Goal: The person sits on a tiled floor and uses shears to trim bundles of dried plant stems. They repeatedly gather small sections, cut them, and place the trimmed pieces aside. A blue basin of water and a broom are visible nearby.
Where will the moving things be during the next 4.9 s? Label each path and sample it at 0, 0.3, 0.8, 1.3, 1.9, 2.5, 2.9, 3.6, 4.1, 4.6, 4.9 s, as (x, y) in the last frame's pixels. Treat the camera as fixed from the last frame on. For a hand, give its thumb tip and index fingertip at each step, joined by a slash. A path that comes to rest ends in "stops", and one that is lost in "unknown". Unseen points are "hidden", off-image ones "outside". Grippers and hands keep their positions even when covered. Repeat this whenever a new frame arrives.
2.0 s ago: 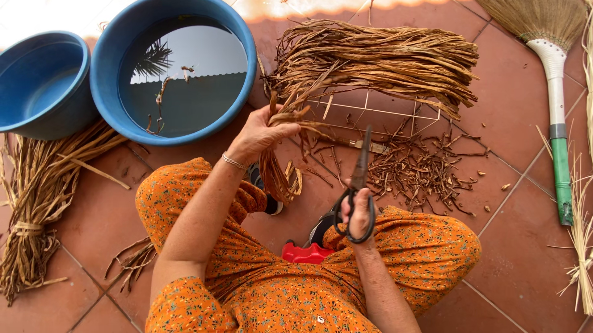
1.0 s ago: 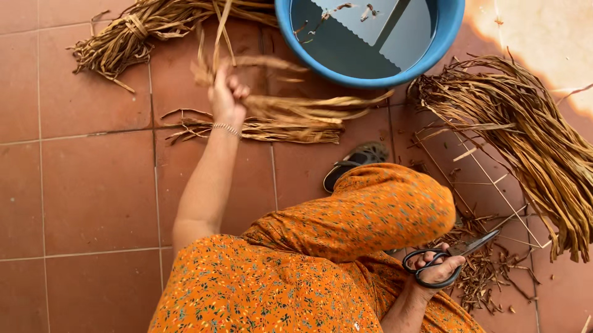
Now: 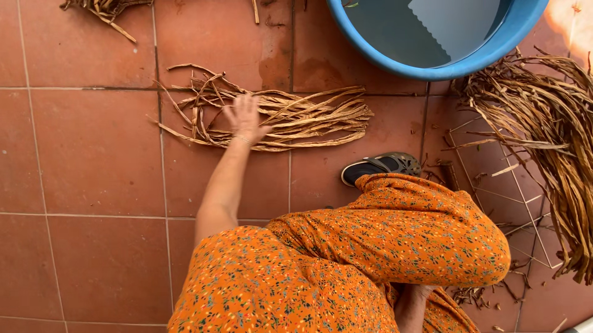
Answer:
black-handled shears: hidden hidden hidden hidden hidden (443, 303) (537, 325) (524, 331) (512, 315) (492, 315) (469, 299)
small bundle of dried brown stems: (269, 118) (266, 118) (257, 137) (256, 151) (110, 113) (218, 163) (257, 172) hidden hidden hidden hidden
small bundle of dried brown stems: hidden hidden hidden hidden hidden hidden hidden hidden hidden (558, 214) outside
left hand: (269, 131)/(253, 94) (304, 146)/(305, 99) (291, 143)/(307, 120) (285, 152)/(286, 146) (108, 144)/(100, 131) (235, 161)/(232, 150) (293, 152)/(288, 132) (505, 209)/(523, 201) (503, 205)/(514, 205) (554, 224)/(560, 213) outside
right hand: (438, 269)/(415, 265) (428, 266)/(403, 265) (417, 261)/(397, 263) (412, 261)/(397, 264) (434, 230)/(432, 229) (452, 245)/(448, 241) (518, 308)/(496, 304) (446, 282)/(437, 286) (434, 268)/(429, 274) (420, 267)/(421, 276) (411, 269)/(414, 267)

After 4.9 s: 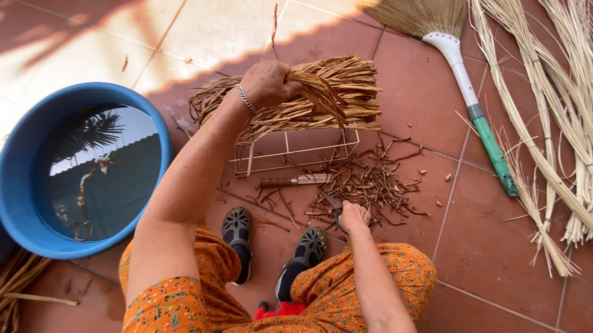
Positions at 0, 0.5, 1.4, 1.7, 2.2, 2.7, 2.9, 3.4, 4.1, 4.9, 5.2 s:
black-handled shears: (337, 206) (334, 228) (334, 228) (334, 228) (334, 210) (312, 218) (291, 246) (260, 303) (279, 306) (282, 283) (283, 284)
small bundle of dried brown stems: (296, 85) (274, 133) (286, 185) (260, 176) (249, 168) (260, 173) (266, 178) (281, 184) (279, 182) (286, 186) (287, 187)
left hand: (304, 88)/(285, 91) (282, 134)/(275, 140) (306, 176)/(313, 179) (273, 163)/(278, 160) (264, 160)/(268, 152) (275, 161)/(281, 154) (286, 168)/(289, 163) (301, 187)/(302, 179) (299, 177)/(299, 175) (305, 187)/(305, 179) (306, 190)/(306, 185)
right hand: (345, 218)/(346, 213) (326, 190)/(330, 185) (288, 197)/(281, 184) (340, 190)/(341, 187) (346, 219)/(350, 215) (323, 213)/(329, 207) (332, 224)/(326, 206) (333, 228)/(319, 195) (334, 243)/(323, 207) (325, 230)/(326, 202) (323, 227)/(321, 204)

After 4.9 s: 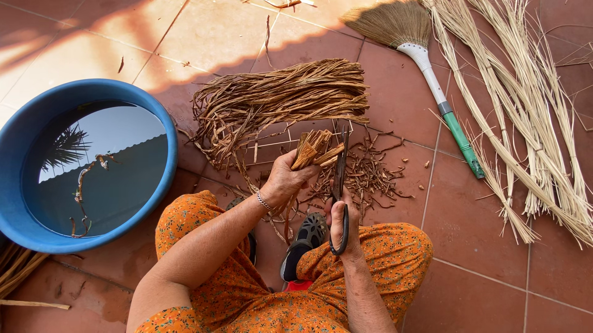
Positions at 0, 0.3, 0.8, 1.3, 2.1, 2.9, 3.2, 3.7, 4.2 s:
black-handled shears: (339, 190) (340, 190) (346, 195) (336, 189) (328, 191) (326, 188) (327, 189) (324, 199) (329, 191)
left hand: (319, 167)/(317, 161) (321, 169)/(319, 166) (316, 162)/(318, 159) (323, 171)/(322, 166) (313, 156)/(318, 146) (318, 162)/(321, 155) (317, 161)/(321, 158) (311, 150)/(319, 153) (316, 156)/(323, 155)
right hand: (340, 201)/(336, 183) (339, 199)/(331, 186) (346, 211)/(332, 189) (337, 203)/(333, 188) (334, 211)/(326, 188) (332, 204)/(331, 183) (332, 199)/(329, 193) (337, 209)/(321, 193) (336, 203)/(329, 188)

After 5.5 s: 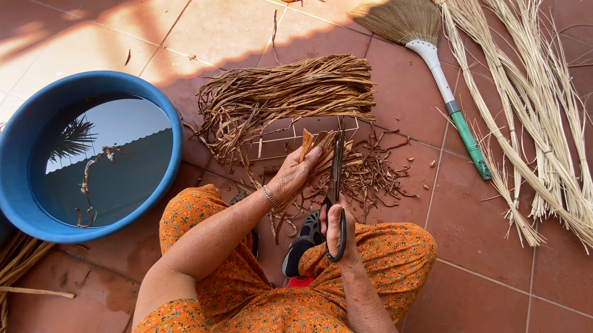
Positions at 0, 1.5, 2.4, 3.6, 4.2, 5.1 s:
black-handled shears: (335, 191) (333, 191) (336, 190) (332, 191) (335, 192) (349, 185)
left hand: (318, 149)/(324, 156) (319, 152)/(322, 155) (316, 151)/(317, 165) (323, 158)/(324, 156) (325, 158)/(326, 157) (327, 174)/(324, 156)
right hand: (339, 208)/(326, 194) (328, 203)/(335, 184) (334, 198)/(334, 183) (324, 206)/(337, 182) (336, 203)/(328, 188) (336, 202)/(354, 163)

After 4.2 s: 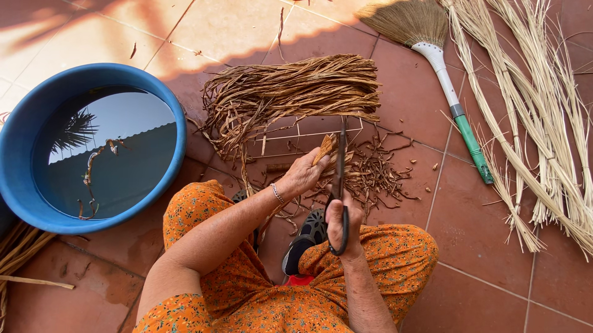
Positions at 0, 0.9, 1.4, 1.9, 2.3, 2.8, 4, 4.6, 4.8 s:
black-handled shears: (338, 190) (353, 184) (363, 178) (363, 154) (329, 119) (314, 115) (309, 111) stops
small bundle of dried brown stems: (310, 170) (304, 169) (302, 170) (278, 147) (249, 144) (246, 131) (244, 142) (301, 178) (318, 193)
left hand: (329, 156)/(330, 155) (330, 172)/(328, 154) (331, 172)/(330, 151) (299, 132)/(302, 124) (267, 133)/(269, 133) (264, 120)/(268, 125) (99, 80)/(118, 83) (212, 162)/(194, 169) (276, 159)/(258, 142)
right hand: (339, 201)/(331, 186) (339, 199)/(358, 161) (342, 189)/(360, 156) (349, 162)/(366, 147) (326, 134)/(336, 117) (307, 131)/(316, 119) (390, 183)/(383, 175) (389, 173)/(384, 165) (360, 173)/(356, 167)

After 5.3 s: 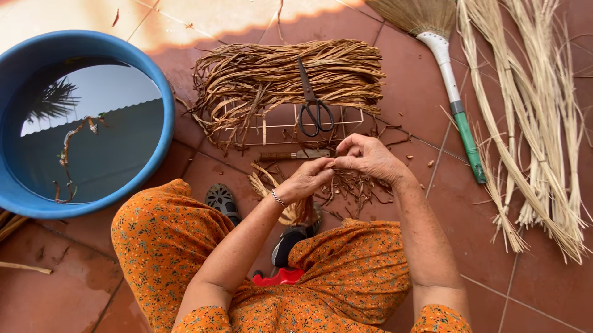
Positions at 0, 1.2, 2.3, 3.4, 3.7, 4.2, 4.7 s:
black-handled shears: (309, 97) (358, 126) (337, 198) (342, 209) (350, 212) (348, 218) (341, 207)
small bundle of dried brown stems: (301, 190) (260, 143) (287, 175) (289, 185) (288, 183) (280, 178) (276, 185)
left hand: (331, 171)/(336, 161) (262, 125)/(261, 134) (305, 155)/(302, 165) (319, 170)/(320, 177) (322, 180)/(322, 170) (302, 164)/(307, 154) (300, 173)/(304, 170)
right hand: (342, 156)/(343, 151) (360, 137)/(350, 129) (331, 216)/(342, 192) (336, 223)/(339, 208) (346, 223)/(336, 212) (355, 230)/(338, 207) (344, 217)/(333, 202)

